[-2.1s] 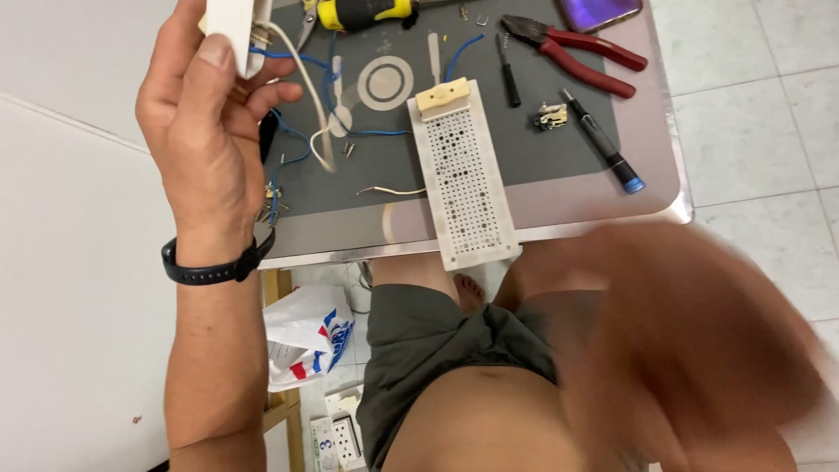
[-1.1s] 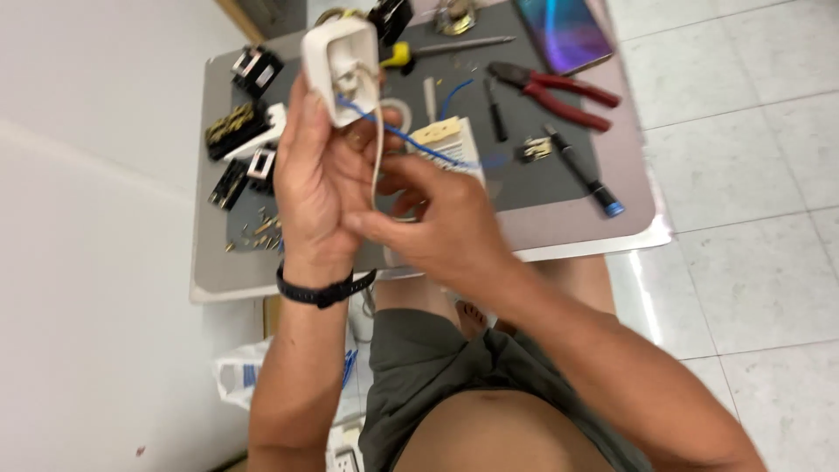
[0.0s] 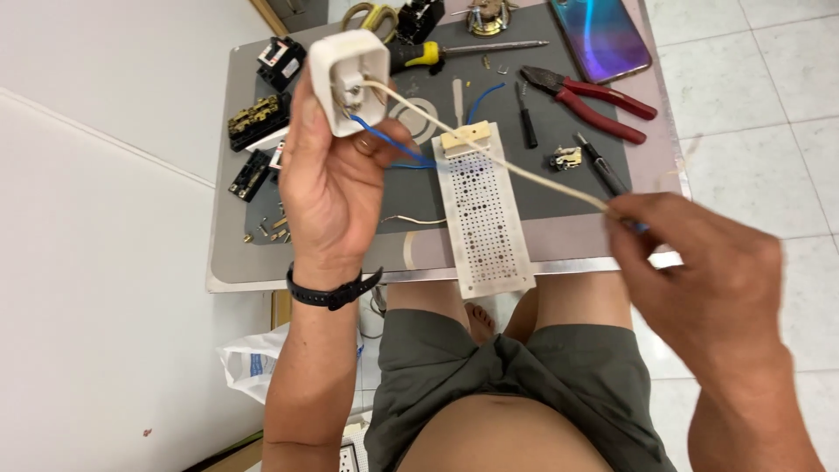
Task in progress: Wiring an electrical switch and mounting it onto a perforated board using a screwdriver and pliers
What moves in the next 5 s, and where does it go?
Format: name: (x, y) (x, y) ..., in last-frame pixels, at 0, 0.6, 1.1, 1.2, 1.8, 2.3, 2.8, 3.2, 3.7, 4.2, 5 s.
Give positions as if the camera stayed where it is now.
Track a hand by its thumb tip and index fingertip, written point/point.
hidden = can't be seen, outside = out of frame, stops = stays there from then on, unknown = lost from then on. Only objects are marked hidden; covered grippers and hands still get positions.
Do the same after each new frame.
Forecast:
white switch box with blue and white wires: (350, 83) (356, 95) (354, 103) (349, 104) (370, 114) (381, 131) (382, 137) (473, 206) (515, 204) (516, 207) (456, 179)
left hand: (315, 109)/(334, 59) (317, 110)/(362, 88) (315, 116)/(359, 104) (312, 117)/(359, 105) (321, 120)/(357, 123) (330, 140)/(362, 120) (343, 140)/(373, 108) (453, 170)/(479, 212) (513, 167)/(529, 195) (523, 167)/(515, 225) (448, 140)/(464, 184)
right hand: (615, 208)/(611, 212) (682, 175)/(673, 174) (687, 167)/(683, 167) (679, 174)/(674, 160) (630, 171)/(634, 168) (619, 187)/(627, 173) (583, 205)/(583, 193) (495, 179)/(482, 170) (537, 177)/(513, 174) (536, 180)/(525, 194) (557, 225)/(570, 195)

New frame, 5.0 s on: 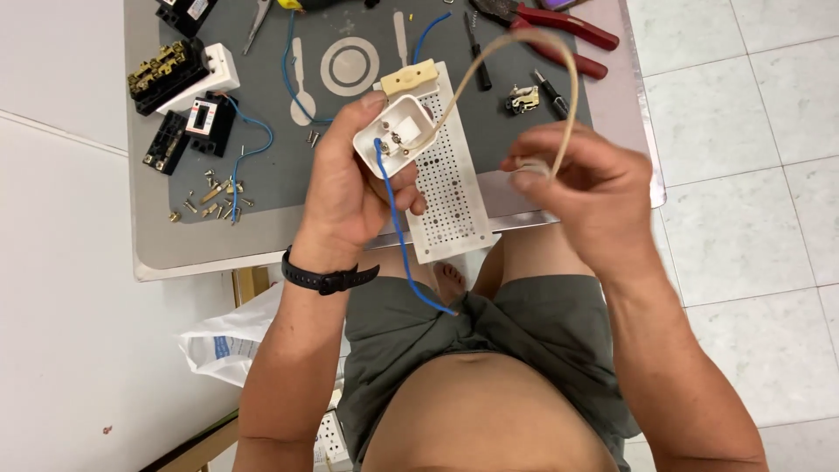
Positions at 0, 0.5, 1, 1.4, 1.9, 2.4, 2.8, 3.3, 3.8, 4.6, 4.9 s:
white switch box with blue and white wires: (395, 135) (383, 130) (336, 115) (325, 84) (512, 153) (497, 175) (498, 175) (501, 175) (499, 175) (501, 182) (508, 182)
loose blue wire: (290, 89) (290, 89) (290, 89) (290, 89) (290, 89) (275, 80) (279, 71) (259, 43) (250, 102) stops
left hand: (379, 88)/(405, 140) (359, 100)/(392, 127) (311, 98)/(342, 128) (313, 85)/(334, 83) (369, 81)/(351, 120) (389, 107)/(371, 139) (364, 103)/(374, 108) (278, 108)/(289, 107) (573, 424)/(573, 435) (566, 471)/(590, 447) (549, 327)/(541, 314)
right hand: (511, 181)/(524, 146) (504, 136)/(508, 122) (482, 107)/(477, 120) (482, 104)/(475, 114) (538, 86)/(517, 99) (523, 107)/(503, 120) (526, 107)/(504, 120) (527, 108)/(507, 119) (521, 107)/(499, 124) (521, 113)/(499, 132) (538, 109)/(513, 127)

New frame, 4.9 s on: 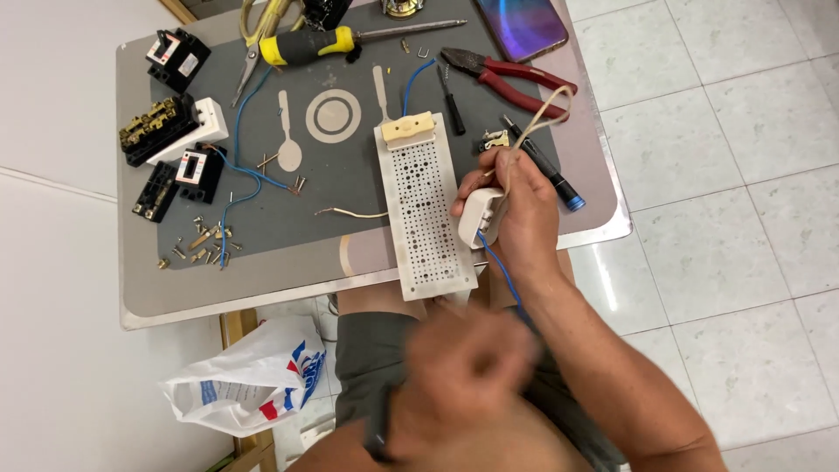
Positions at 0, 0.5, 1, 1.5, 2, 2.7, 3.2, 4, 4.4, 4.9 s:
white switch box with blue and white wires: (481, 218) (485, 243) (352, 187) (330, 173) (322, 168) (310, 120) hidden hidden hidden (353, 111)
left hand: (528, 356)/(519, 344) (484, 269)/(468, 211) (340, 195)/(339, 160) (312, 185)/(309, 146) (306, 179)/(299, 139) (298, 131)/(291, 78) (402, 69)/(404, 60) (368, 72)/(374, 82) (358, 63)/(365, 69) (364, 131)/(352, 108)
right hand: (504, 151)/(483, 167) (536, 192)/(510, 181) (507, 162)/(485, 160) (462, 156)/(464, 163) (425, 148)/(433, 161) (415, 163)/(420, 160) (414, 205)/(420, 175) (428, 151)/(433, 179) (419, 147)/(422, 168) (438, 214)/(468, 228)

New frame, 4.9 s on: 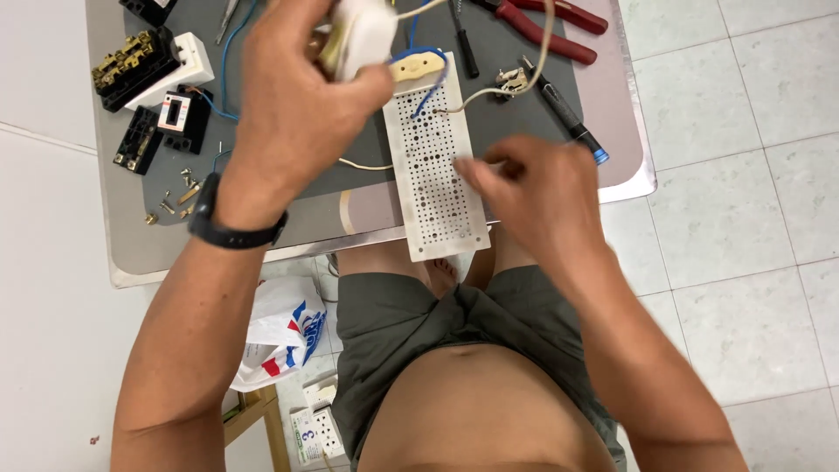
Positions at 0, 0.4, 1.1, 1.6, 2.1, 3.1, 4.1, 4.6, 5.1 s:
white switch box with blue and white wires: (359, 37) (304, 80) (333, 80) hidden hidden hidden (362, 116) (360, 152) (347, 159)
white perforated board with cream socket: (435, 157) (435, 157) (435, 157) (438, 156) (442, 164) (453, 177) (489, 234) (443, 266) (406, 249)
left hand: (372, 63)/(359, 32) (349, 62)/(333, 18) (333, 88)/(340, 101) (405, 82)/(383, 85) (414, 91)/(414, 71) (421, 98)/(420, 81) (432, 130)/(434, 91) (421, 145)/(420, 107) (391, 132)/(386, 108)
right hand: (452, 164)/(484, 181) (484, 224)/(500, 233) (452, 98)/(466, 69) (453, 93)/(459, 96) (463, 114)/(472, 120) (439, 143)/(445, 117) (460, 202)/(465, 160) (467, 206)/(463, 207) (516, 191)/(547, 169)

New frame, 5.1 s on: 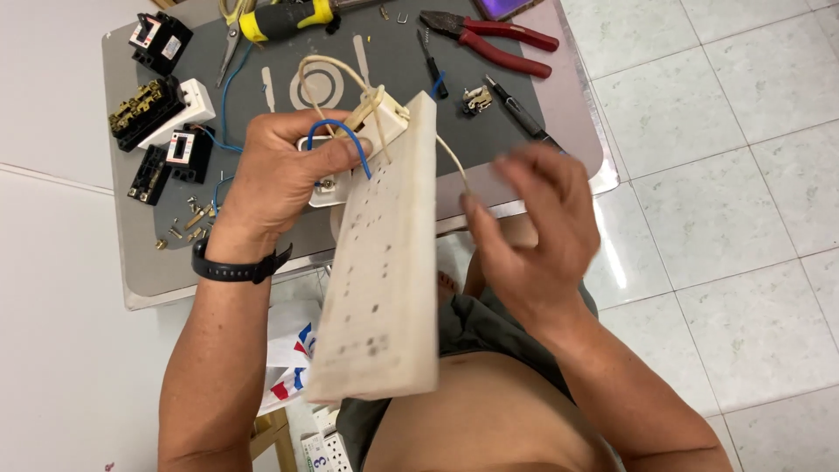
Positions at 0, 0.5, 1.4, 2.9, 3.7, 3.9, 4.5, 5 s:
white switch box with blue and white wires: (328, 173) (324, 181) (352, 162) hidden (417, 202) (379, 227) (296, 185) (265, 167)
white perforated board with cream socket: (384, 249) (422, 269) (441, 222) (444, 263) (453, 244) (433, 241) (379, 220) (357, 214)
left hand: (365, 146)/(360, 127) (373, 161)/(376, 127) (395, 186)/(391, 114) (408, 200)/(432, 183) (443, 239)/(394, 178) (440, 244)/(380, 183) (343, 195)/(328, 166) (317, 179)/(293, 136)
right hand: (470, 186)/(492, 164) (424, 219)/(427, 207) (455, 222)/(479, 233) (471, 262)/(470, 239) (465, 256)/(443, 252) (441, 268)/(429, 266) (450, 222)/(425, 235) (425, 236)/(411, 230)

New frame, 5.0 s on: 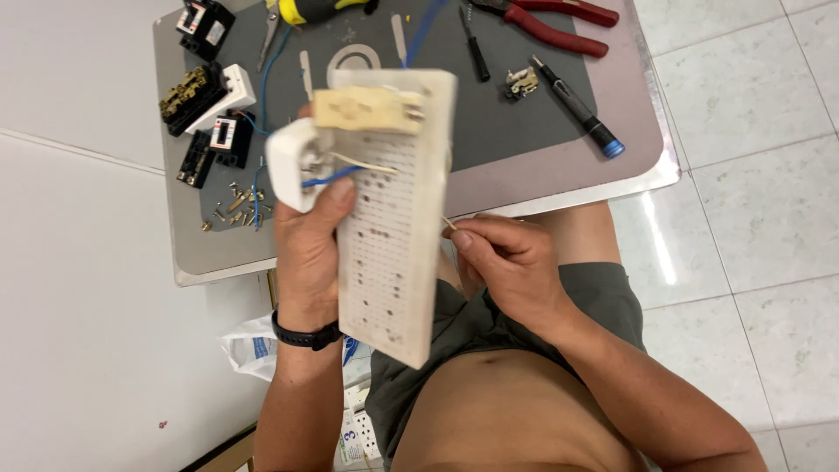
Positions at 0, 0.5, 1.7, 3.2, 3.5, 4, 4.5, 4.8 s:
white switch box with blue and white wires: (299, 164) (367, 201) (448, 291) (429, 244) (422, 240) (504, 180) (487, 197) (483, 198)
white perforated board with cream socket: (389, 214) (425, 242) (477, 278) (453, 234) (442, 248) (507, 236) (503, 242) (502, 239)
left hand: (350, 176)/(328, 131) (404, 220)/(345, 133) (421, 305)/(436, 280) (415, 266)/(405, 248) (413, 254)/(399, 235) (382, 199)/(369, 167) (280, 131)/(298, 126) (275, 114)/(286, 105)
right hand: (460, 234)/(446, 228) (433, 203)/(449, 167) (518, 254)/(493, 206) (460, 278)/(457, 232) (451, 290)/(446, 250) (516, 243)/(501, 214) (508, 248)/(489, 225) (504, 245)/(485, 222)

